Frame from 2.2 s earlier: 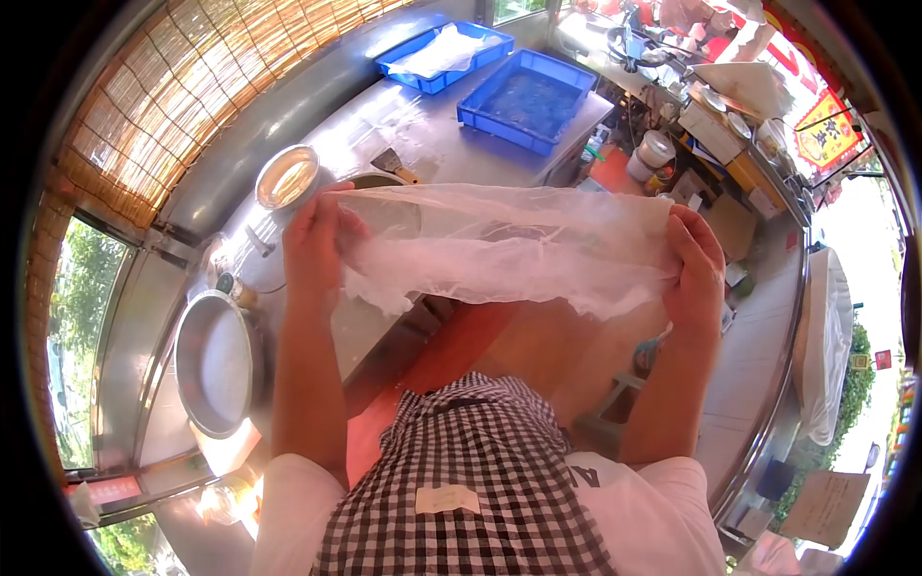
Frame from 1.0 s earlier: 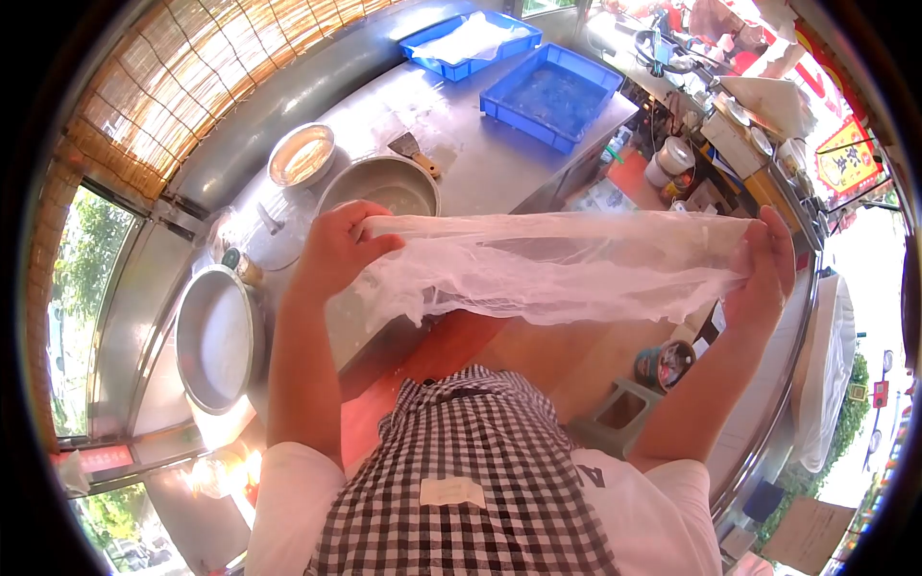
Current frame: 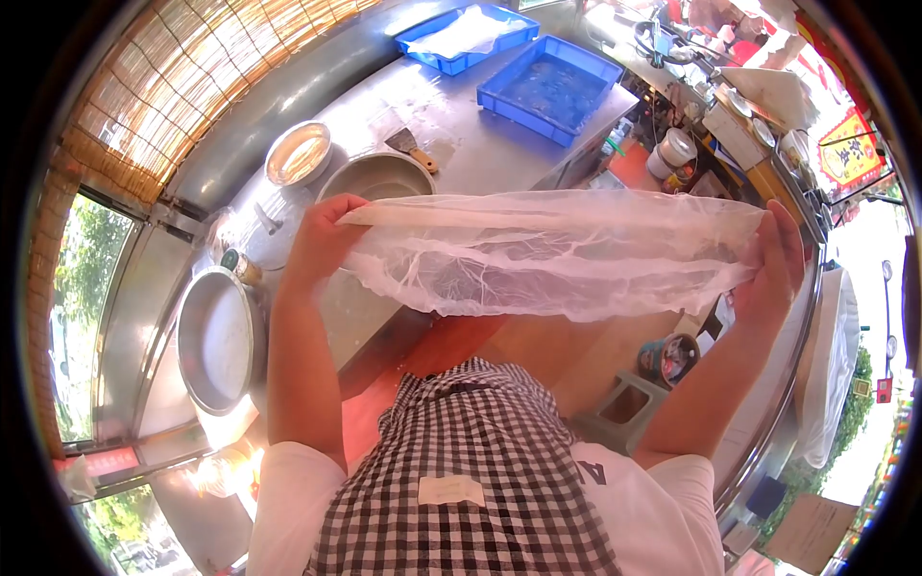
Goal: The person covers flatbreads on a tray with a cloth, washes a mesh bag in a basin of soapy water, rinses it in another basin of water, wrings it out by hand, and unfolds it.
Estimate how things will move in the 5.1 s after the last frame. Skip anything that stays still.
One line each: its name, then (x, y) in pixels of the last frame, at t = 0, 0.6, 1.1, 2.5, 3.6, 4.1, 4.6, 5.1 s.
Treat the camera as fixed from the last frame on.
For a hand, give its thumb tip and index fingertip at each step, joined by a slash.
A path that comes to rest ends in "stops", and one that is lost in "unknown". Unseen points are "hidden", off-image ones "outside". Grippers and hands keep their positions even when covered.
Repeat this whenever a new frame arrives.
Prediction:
white mesh bag: (550, 255) (555, 263) (567, 282) (668, 321) (608, 310) (607, 312) (618, 316) (622, 318)
left hand: (369, 217)/(374, 216) (354, 208)/(369, 223) (395, 237)/(396, 254) (557, 311)/(554, 268) (612, 252)/(613, 267) (600, 268)/(604, 272) (609, 260)/(618, 271) (615, 278)/(619, 274)
right hand: (768, 217)/(770, 204) (767, 238)/(764, 229) (765, 263)/(754, 265) (734, 254)/(718, 257) (649, 280)/(636, 269) (654, 269)/(630, 280) (657, 275)/(636, 285) (663, 277)/(644, 288)

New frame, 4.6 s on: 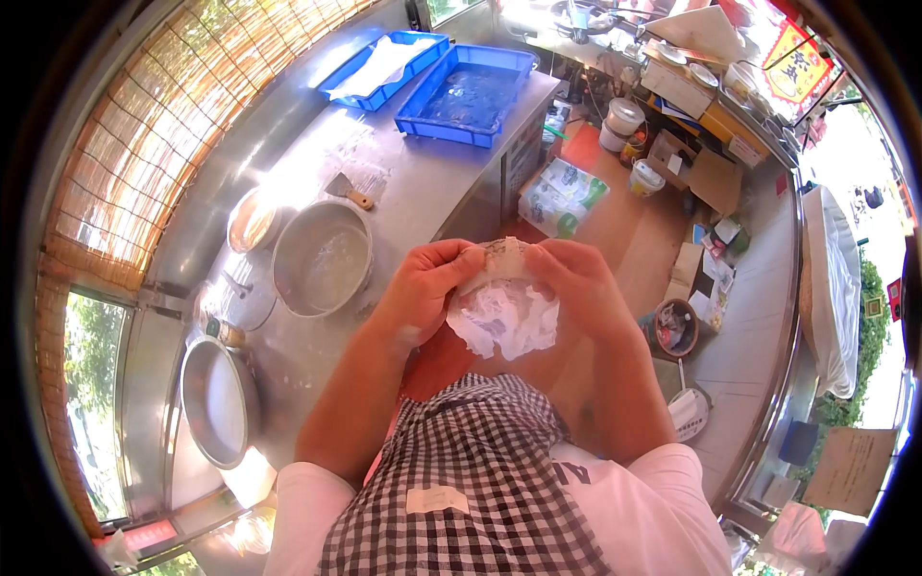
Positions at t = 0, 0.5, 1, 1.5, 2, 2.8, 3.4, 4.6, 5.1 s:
white mesh bag: (503, 302) (511, 303) (521, 306) (505, 306) (456, 293) (415, 258) (458, 268) (574, 269) (636, 196)
left hand: (474, 250)/(490, 258) (491, 265)/(500, 260) (499, 281)/(499, 270) (476, 278)/(478, 275) (447, 261)/(447, 250) (357, 178)/(373, 170) (355, 164)/(362, 158) (494, 189)/(490, 176) (518, 144)/(513, 134)
right hand: (532, 250)/(521, 266) (540, 249)/(532, 266) (546, 262)/(535, 268) (509, 282)/(498, 264) (464, 263)/(465, 255) (496, 318)/(506, 311) (630, 303)/(628, 300) (689, 295)/(681, 301) (729, 279)/(735, 268)

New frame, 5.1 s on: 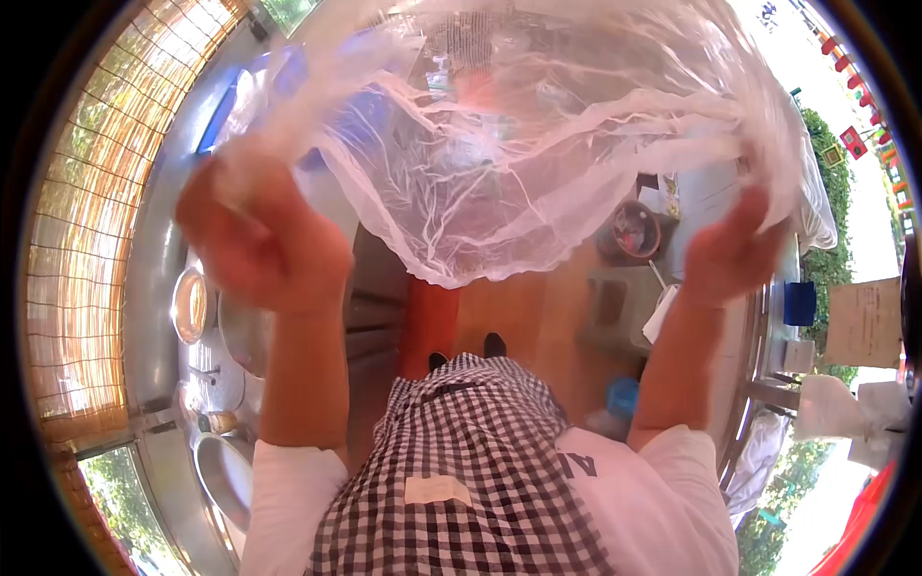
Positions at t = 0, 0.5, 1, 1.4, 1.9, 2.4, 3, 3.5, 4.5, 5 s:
white mesh bag: (511, 137) (461, 182) (465, 283) (446, 253) (435, 241) (411, 354) (296, 354) (307, 353) (352, 350) (347, 366)
left hand: (346, 147)/(336, 138) (320, 136)/(319, 148) (374, 286)/(373, 293) (330, 226)/(336, 234) (336, 242)/(339, 244) (385, 322)/(377, 309) (355, 417)/(327, 365) (322, 386)/(320, 371) (314, 338)/(316, 309) (310, 376)/(311, 348)
right hand: (666, 185)/(668, 169) (647, 157)/(637, 137) (569, 252)/(560, 252) (570, 202)/(556, 204) (547, 213)/(537, 211) (415, 329)/(398, 314) (258, 359)/(245, 335) (285, 334)/(268, 308) (473, 319)/(471, 288) (410, 390)/(376, 335)

